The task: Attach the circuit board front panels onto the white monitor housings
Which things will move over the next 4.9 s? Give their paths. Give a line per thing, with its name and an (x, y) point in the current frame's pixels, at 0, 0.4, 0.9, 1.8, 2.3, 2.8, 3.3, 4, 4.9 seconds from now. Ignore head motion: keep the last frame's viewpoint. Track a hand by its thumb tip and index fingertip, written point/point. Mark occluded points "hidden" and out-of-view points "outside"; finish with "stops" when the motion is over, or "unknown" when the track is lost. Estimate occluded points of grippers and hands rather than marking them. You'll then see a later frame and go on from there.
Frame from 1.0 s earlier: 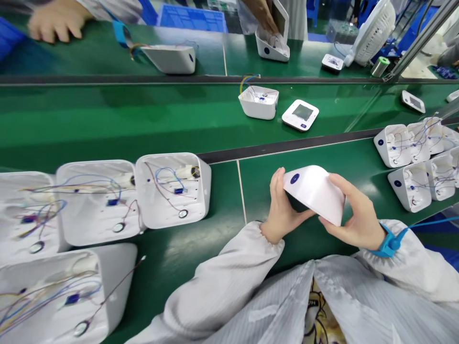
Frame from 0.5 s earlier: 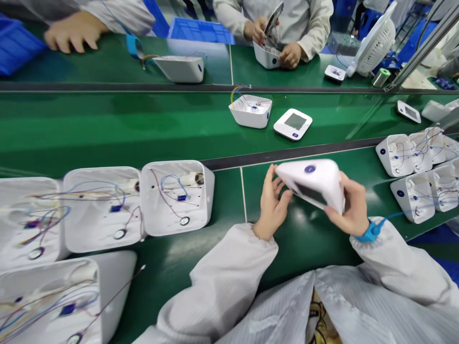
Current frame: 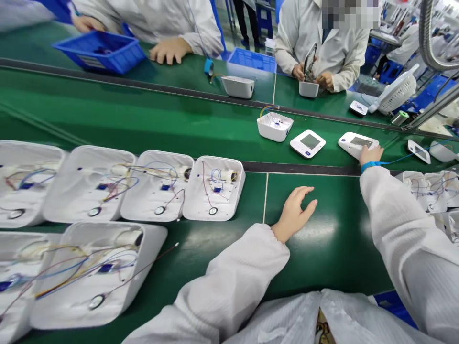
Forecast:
assembled white monitor: (357, 145) (338, 140) stops
front panel with screen and circuit board: (308, 143) (297, 142) (341, 177) (371, 193) (373, 186) (337, 198) (230, 232) (283, 231) (299, 221)
white monitor housing with wires: (275, 126) (275, 126) (275, 126) (319, 176) (330, 234) (333, 237) stops
left hand: (314, 201)/(315, 190) (313, 200)/(316, 195) (287, 166)/(285, 155) (304, 188)/(298, 184) (332, 213)/(335, 204) unknown
right hand: (363, 141)/(368, 139) (289, 159)/(299, 144) (356, 181)/(349, 179) (387, 200)/(380, 194) (386, 195)/(378, 194) (316, 228)/(313, 232) (316, 225)/(313, 229) (317, 233)/(314, 234) (309, 234)/(304, 237)

